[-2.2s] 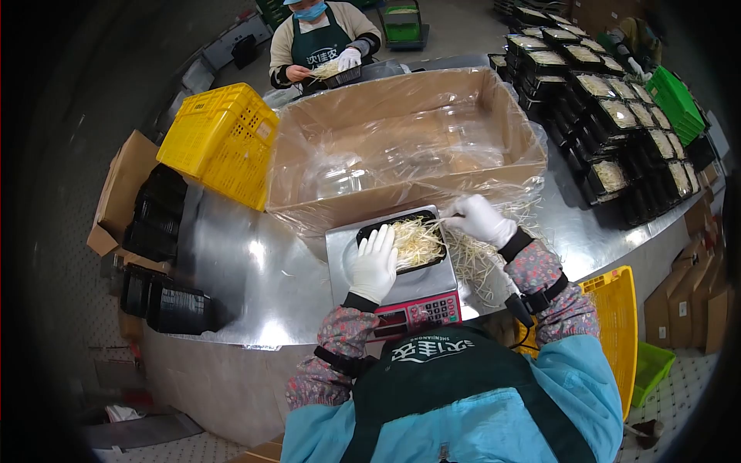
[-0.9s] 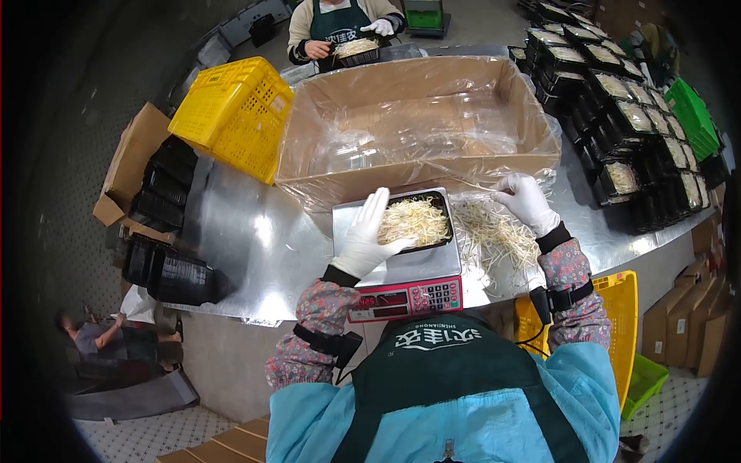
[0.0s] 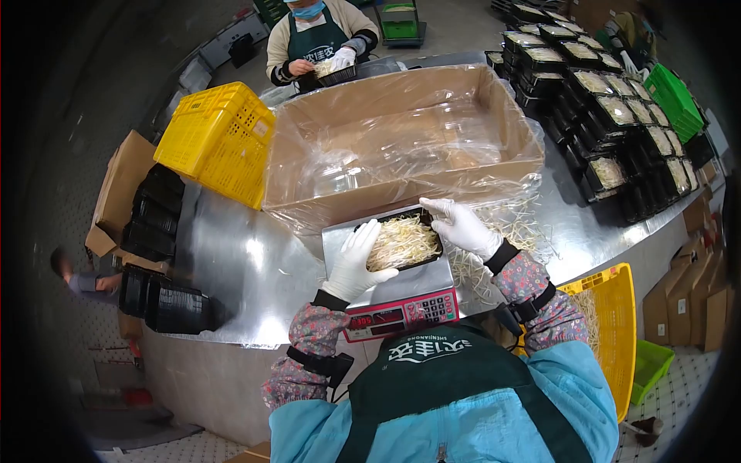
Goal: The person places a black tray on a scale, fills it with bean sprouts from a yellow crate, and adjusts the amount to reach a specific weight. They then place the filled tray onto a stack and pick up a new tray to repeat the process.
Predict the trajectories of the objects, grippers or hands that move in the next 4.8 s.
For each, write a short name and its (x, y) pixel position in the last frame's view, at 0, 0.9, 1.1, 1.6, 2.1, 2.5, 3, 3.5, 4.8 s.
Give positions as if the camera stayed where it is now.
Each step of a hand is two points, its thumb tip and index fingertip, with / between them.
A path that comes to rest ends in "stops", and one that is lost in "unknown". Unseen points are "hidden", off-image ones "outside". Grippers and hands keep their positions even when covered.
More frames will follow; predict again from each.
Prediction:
black plastic tray: (401, 241) (397, 234) (394, 233) (390, 233) (384, 239) (386, 236) (390, 235) (385, 238) (400, 240)
clear plastic lid: hidden hidden hidden hidden hidden hidden (428, 144) (388, 197) (400, 238)
left hand: (392, 272)/(378, 225) (413, 244)/(409, 218) (410, 241)/(407, 216) (410, 242)/(401, 213) (409, 244)/(396, 218) (412, 240)/(401, 217) (414, 245)/(401, 216) (304, 203)/(328, 185) (364, 231)/(364, 226)
right hand: (431, 225)/(423, 199) (421, 155)/(422, 125) (418, 171)/(414, 138) (424, 160)/(422, 138) (426, 182)/(412, 146) (422, 160)/(428, 144) (425, 122)/(428, 126) (419, 188)/(397, 176) (424, 209)/(426, 210)

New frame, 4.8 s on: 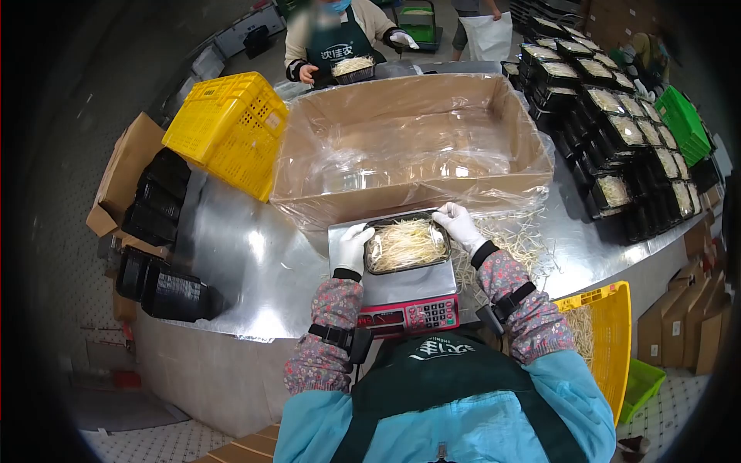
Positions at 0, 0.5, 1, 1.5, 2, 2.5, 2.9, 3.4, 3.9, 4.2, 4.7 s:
black plastic tray: (406, 243) (407, 244) (404, 246) (401, 246) (441, 258) (622, 183) (621, 188) (632, 188) (623, 184) stops
clear plastic lid: (406, 241) (406, 242) (403, 243) (401, 243) (441, 256) (623, 181) (622, 186) (634, 186) (625, 182) stops
left hand: (371, 231)/(371, 226) (373, 266)/(375, 264) (371, 258)/(353, 243) (431, 247)/(417, 213) (397, 226)/(395, 208) (378, 234)/(383, 224) (376, 246)/(378, 238) (389, 251)/(390, 241) (400, 240)/(403, 229) (356, 258)/(346, 246) (201, 284)/(164, 284)
right hand: (432, 214)/(434, 215) (439, 256)/(451, 250) (445, 232)/(456, 236) (412, 215)/(413, 215) (474, 248)/(470, 246) (631, 197)/(628, 195) (602, 210)/(597, 209) (622, 195)/(623, 195) (611, 205)/(627, 174) (614, 194)/(627, 171) (598, 165)/(632, 152)

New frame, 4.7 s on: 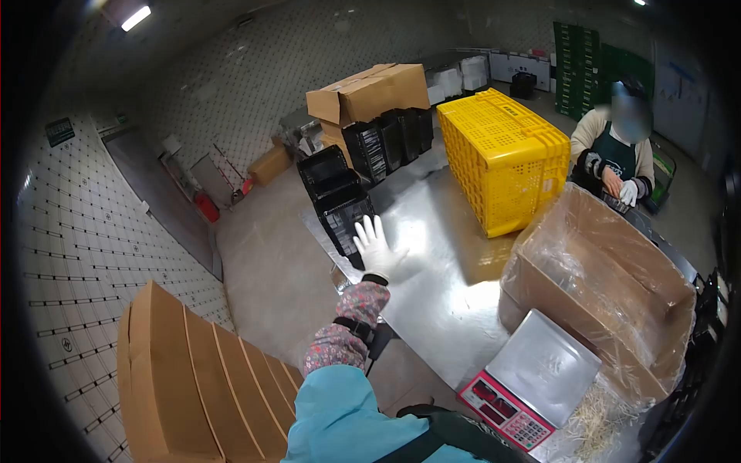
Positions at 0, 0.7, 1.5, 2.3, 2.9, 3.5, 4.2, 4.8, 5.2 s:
black plastic tray: hidden hidden hidden (476, 257) (604, 431) stops
stack of empty black trays: (350, 226) (342, 218) (406, 264) (432, 313) hidden hidden hidden hidden hidden
left hand: (407, 250)/(376, 217) (336, 234)/(333, 225) (395, 288)/(392, 279) (458, 276)/(454, 276) (581, 442)/(598, 438) outside unknown

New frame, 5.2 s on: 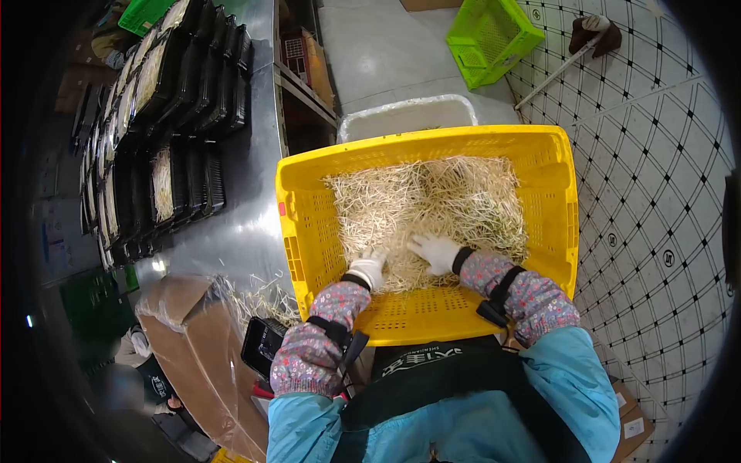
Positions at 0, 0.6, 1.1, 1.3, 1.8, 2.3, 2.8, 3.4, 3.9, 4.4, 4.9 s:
left hand: (383, 276)/(385, 248) (398, 265)/(383, 231) (393, 273)/(385, 240) (391, 271)/(383, 252) (392, 285)/(390, 250) (393, 296)/(388, 241) (385, 274)/(386, 246) (377, 276)/(378, 250) (248, 358)/(239, 348) (252, 381)/(240, 384) (267, 371)/(266, 365)
right hand: (426, 264)/(411, 242) (413, 263)/(402, 229) (425, 247)/(406, 227) (428, 236)/(417, 226) (401, 248)/(397, 207) (428, 270)/(409, 227) (433, 227)/(424, 217) (390, 222)/(391, 191) (393, 287)/(371, 245) (387, 278)/(368, 231) (390, 263)/(379, 227)

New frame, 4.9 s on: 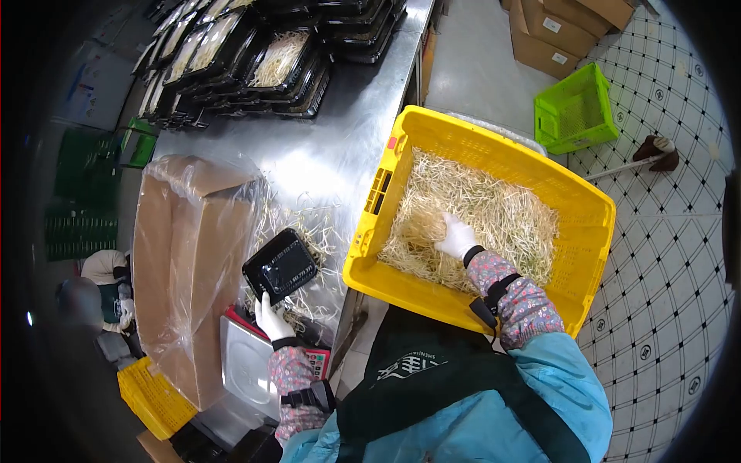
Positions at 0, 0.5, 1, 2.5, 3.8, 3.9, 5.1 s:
black plastic tray: (280, 266) (266, 302) (253, 371) (226, 397) (232, 387) (233, 386) (226, 391)
handful of bean sprouts: (424, 222) (415, 239) (245, 383) (228, 394) (233, 384) (232, 382) (225, 390)
left hand: (263, 295)/(261, 290) (241, 325)/(221, 320) (248, 383)/(232, 370) (222, 408)/(208, 402) (238, 391)/(221, 385) (239, 391)/(220, 384) (251, 400)/(210, 399)
right hand: (438, 246)/(444, 211) (438, 260)/(430, 208) (263, 376)/(229, 363) (220, 317)/(223, 311) (225, 374)/(223, 369) (217, 364)/(215, 360) (224, 371)/(204, 354)

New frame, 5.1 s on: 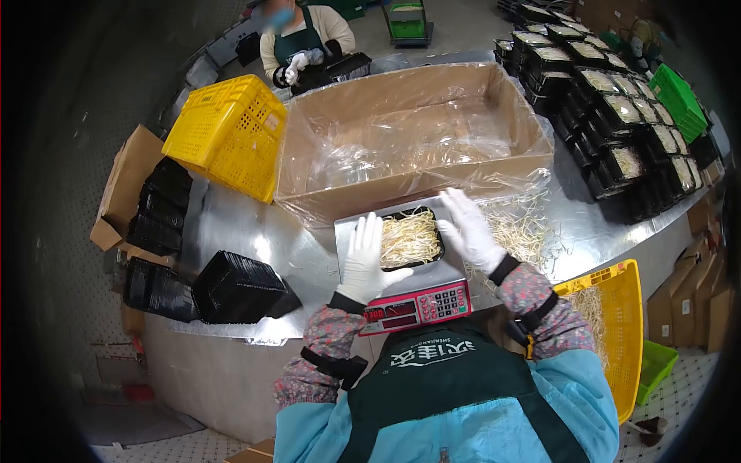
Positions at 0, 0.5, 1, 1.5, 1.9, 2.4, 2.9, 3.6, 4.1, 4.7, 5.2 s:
black plastic tray: (405, 238) (397, 237) (396, 238) (398, 244) (398, 244) (398, 244) (400, 242) (399, 243) (396, 241) (394, 239) (430, 250)
clear plastic lid: hidden hidden hidden (450, 150) (428, 141) (390, 220) (400, 240) (398, 243) (395, 239) (394, 235) (435, 248)
handful of bean sprouts: (406, 237) (399, 238) (407, 236) (398, 244) (398, 244) (398, 244) (400, 244) (399, 246) (396, 242) (394, 240) (430, 250)
left hand: (403, 271)/(376, 220) (410, 250)/(402, 223) (415, 254)/(401, 215) (368, 270)/(344, 235) (343, 259)/(334, 240) (348, 223)/(346, 207) (362, 227)/(355, 215) (357, 242)/(357, 239) (370, 269)/(364, 271) (396, 256)/(414, 260) (405, 262)/(415, 277)
right hand: (442, 230)/(446, 200) (392, 244)/(404, 212) (413, 242)/(417, 242) (462, 161)/(459, 143) (448, 134)/(446, 129) (429, 227)/(406, 202) (425, 214)/(432, 206) (422, 216)/(430, 219) (431, 244)/(444, 243) (357, 234)/(363, 208) (452, 232)/(450, 230)

